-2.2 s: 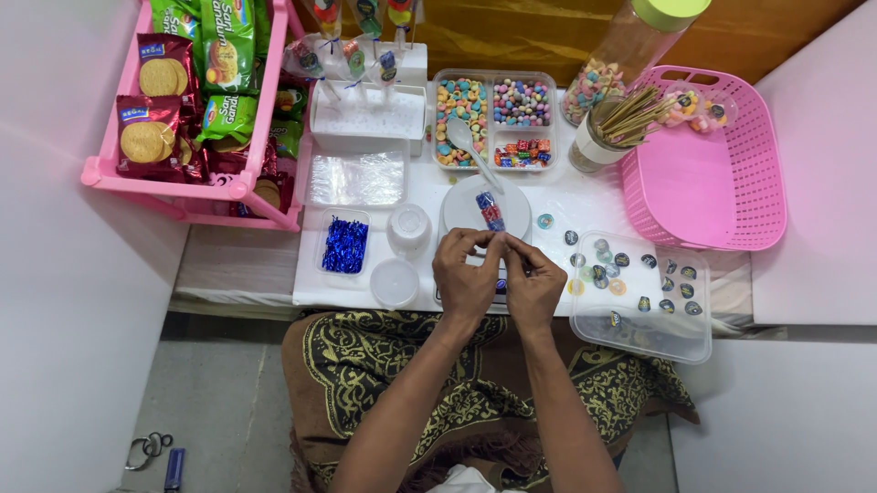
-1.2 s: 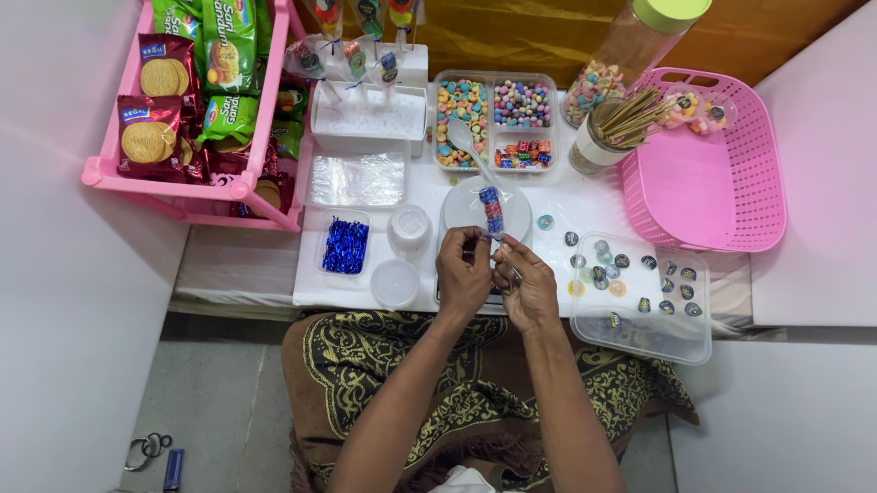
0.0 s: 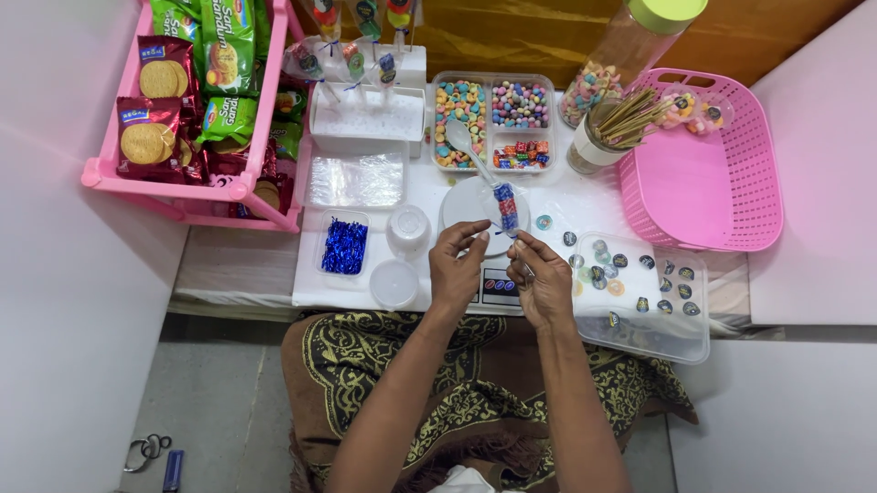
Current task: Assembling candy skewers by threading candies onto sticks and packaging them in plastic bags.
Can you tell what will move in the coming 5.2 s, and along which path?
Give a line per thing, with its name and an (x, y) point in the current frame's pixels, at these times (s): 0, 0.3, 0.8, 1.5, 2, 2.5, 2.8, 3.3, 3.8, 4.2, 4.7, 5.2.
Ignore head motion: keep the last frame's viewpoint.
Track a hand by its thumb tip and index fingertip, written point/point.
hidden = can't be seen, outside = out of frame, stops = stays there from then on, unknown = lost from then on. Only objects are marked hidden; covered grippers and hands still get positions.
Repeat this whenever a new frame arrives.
candy skewer in clear plastic bag: (508, 215) (506, 215) (489, 227) (499, 219) (500, 220) (499, 222) (503, 220) (502, 222) (497, 224) (509, 219) (495, 223) (495, 226)
left hand: (488, 234)/(489, 223) (496, 238)/(489, 233) (504, 248)/(501, 237) (506, 243)/(508, 248) (507, 238)/(511, 252) (494, 246)/(497, 227) (497, 241)/(496, 239) (504, 247)/(504, 248) (508, 250)/(509, 247) (480, 245)/(487, 234) (506, 247)/(503, 246) (498, 250)/(497, 255)
right hand: (518, 245)/(519, 233) (517, 246)/(517, 234) (505, 254)/(505, 241) (512, 249)/(516, 240) (510, 250)/(519, 231) (510, 251)/(516, 233) (510, 249)/(518, 232) (511, 249)/(517, 236) (508, 248)/(507, 239) (515, 247)/(520, 234) (505, 251)/(508, 238) (508, 246)/(506, 246)

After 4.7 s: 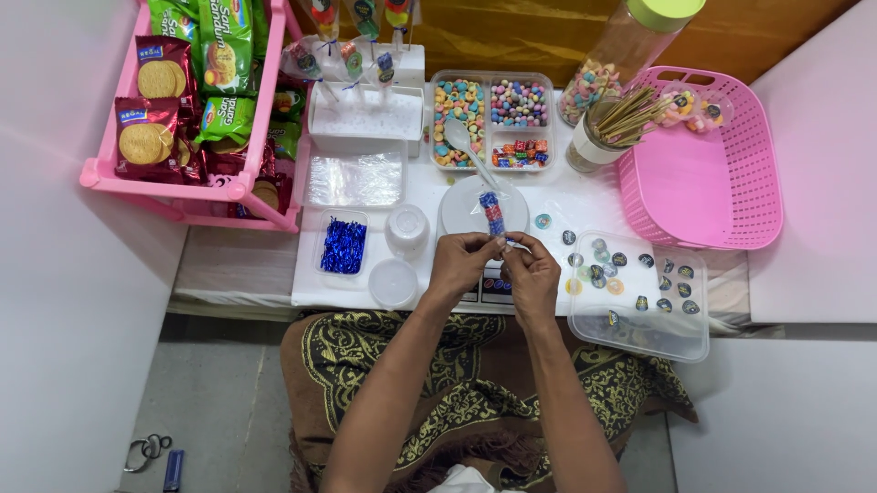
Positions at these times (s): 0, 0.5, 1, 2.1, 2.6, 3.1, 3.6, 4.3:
candy skewer in clear plastic bag: (493, 220) (494, 223) (498, 223) (500, 232) (506, 229) (520, 233) (500, 224) (498, 219)
blue twist tie: (506, 242) (498, 244) (509, 244) (505, 251) (508, 252) (518, 256) (505, 245) (508, 242)
right hand: (504, 249)/(507, 235) (507, 243)/(505, 243) (518, 248)/(513, 232) (511, 254)/(508, 249) (516, 247)/(513, 250) (529, 252)/(527, 262) (514, 251)/(509, 241) (545, 231)/(521, 240)

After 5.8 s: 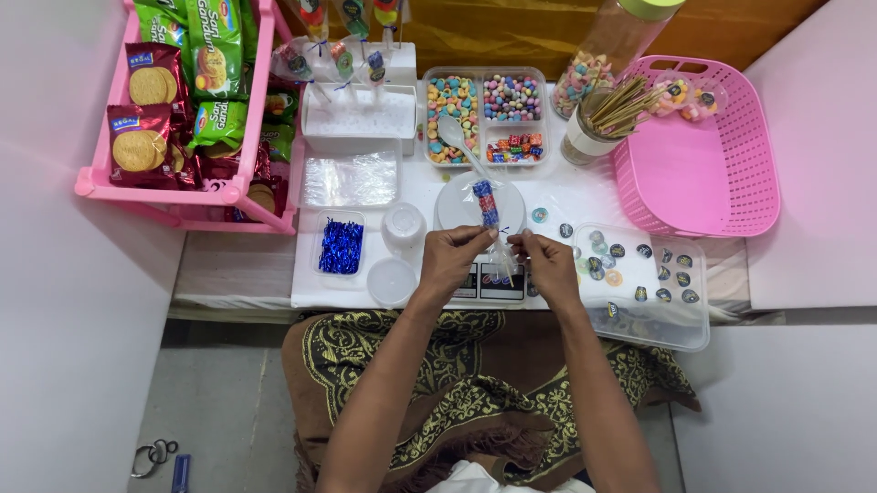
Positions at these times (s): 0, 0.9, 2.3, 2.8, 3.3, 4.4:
left hand: (495, 237)/(491, 229) (483, 217)/(466, 210) (485, 236)/(474, 233) (475, 248)/(469, 243) (461, 242)/(456, 235) (460, 243)/(457, 237)
right hand: (526, 233)/(511, 241) (497, 256)/(500, 252) (511, 241)/(505, 242) (506, 228)/(534, 226) (525, 237)/(525, 229) (509, 235)/(513, 226)

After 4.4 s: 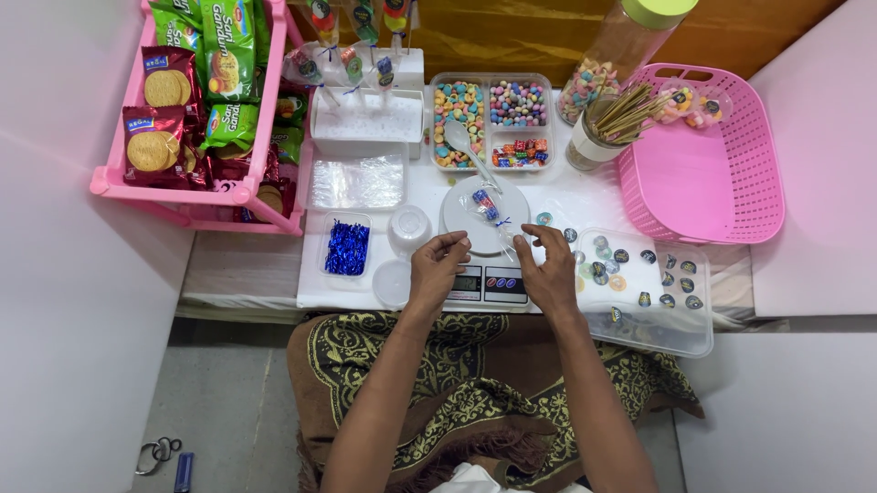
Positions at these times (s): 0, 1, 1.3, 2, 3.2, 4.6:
candy skewer in clear plastic bag: (489, 211) (488, 210) (488, 210) (487, 209) (484, 217) (485, 230)
blue twist tie: (503, 223) (503, 222) (503, 220) (503, 221) (497, 235) (494, 249)
left hand: (467, 244)/(464, 237) (480, 257)/(466, 238) (483, 258)/(467, 237) (488, 278)/(476, 246) (484, 225)/(477, 228) (481, 238)/(478, 235)
right hand: (516, 236)/(520, 227) (492, 227)/(506, 210) (494, 229)/(511, 210) (497, 238)/(507, 215) (493, 245)/(502, 225) (601, 272)/(595, 266)

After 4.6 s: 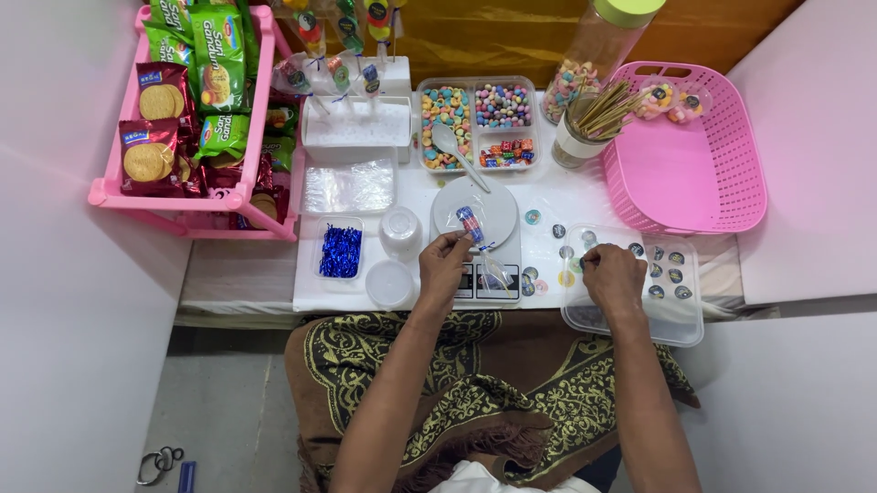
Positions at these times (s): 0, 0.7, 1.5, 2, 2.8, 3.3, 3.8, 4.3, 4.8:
candy skewer in clear plastic bag: (474, 230) (475, 231) (477, 231) (477, 230) (484, 239) (487, 247) (483, 254) (483, 238) (483, 240)
left hand: (470, 238)/(468, 235) (473, 239)/(469, 236) (473, 238)/(471, 235) (473, 237)/(471, 234) (479, 244)/(482, 233) (480, 250)/(485, 235) (481, 239)/(489, 238) (482, 237)/(479, 236) (480, 232)/(477, 239)
right hand: (591, 267)/(585, 262) (596, 264)/(597, 248) (585, 267)/(582, 266) (579, 251)/(578, 247) (506, 234)/(484, 231) (500, 232)/(491, 229) (491, 239)/(484, 234) (484, 227)/(506, 202) (488, 233)/(493, 229)

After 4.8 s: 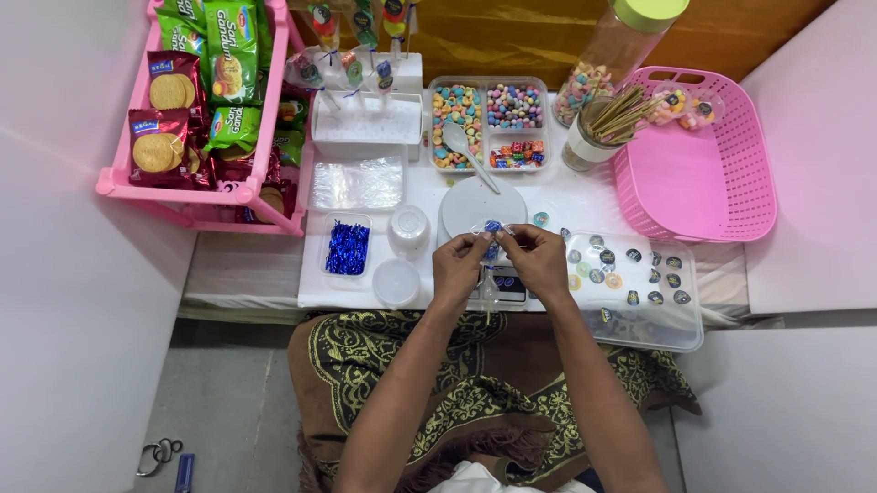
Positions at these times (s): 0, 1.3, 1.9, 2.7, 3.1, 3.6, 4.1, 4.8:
left hand: (489, 235)/(486, 242) (493, 238)/(488, 235) (492, 246)/(491, 239) (498, 256)/(496, 246) (493, 243)/(491, 238) (492, 239)/(485, 235) (499, 250)/(490, 239) (485, 243)/(483, 238)
right hand: (497, 236)/(503, 232) (504, 239)/(505, 238) (520, 225)/(503, 236) (505, 242)/(504, 242) (499, 243)/(503, 243) (499, 244)/(502, 241) (505, 235)/(505, 240) (501, 252)/(502, 241)

